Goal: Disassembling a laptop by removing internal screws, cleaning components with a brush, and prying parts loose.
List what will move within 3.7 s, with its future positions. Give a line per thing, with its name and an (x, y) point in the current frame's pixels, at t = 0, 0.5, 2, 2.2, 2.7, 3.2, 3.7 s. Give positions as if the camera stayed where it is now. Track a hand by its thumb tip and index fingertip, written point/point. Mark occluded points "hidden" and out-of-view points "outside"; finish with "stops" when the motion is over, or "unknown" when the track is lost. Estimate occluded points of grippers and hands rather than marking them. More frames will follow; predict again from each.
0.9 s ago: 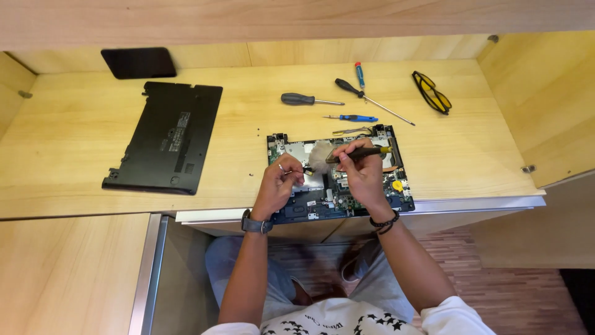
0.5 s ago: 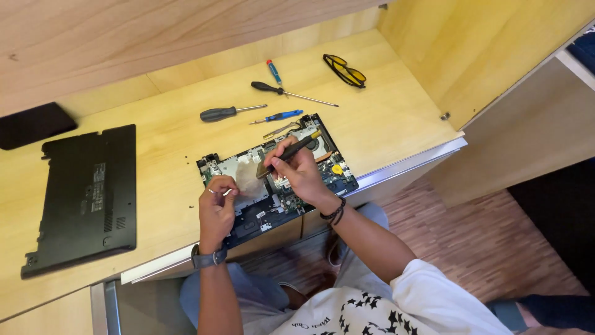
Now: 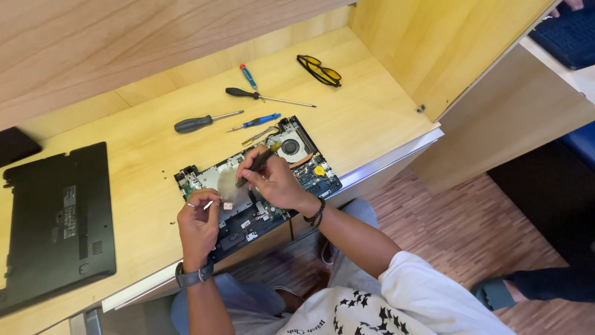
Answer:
black-handled cleaning brush: (251, 170) (254, 169) (256, 173) (260, 169) (264, 162) (258, 166) (287, 147)
right hand: (243, 169)/(248, 166) (244, 171)/(250, 167) (246, 174)/(253, 172) (248, 172)/(257, 169) (254, 164)/(263, 160) (248, 168)/(255, 167) (273, 150)/(283, 149)

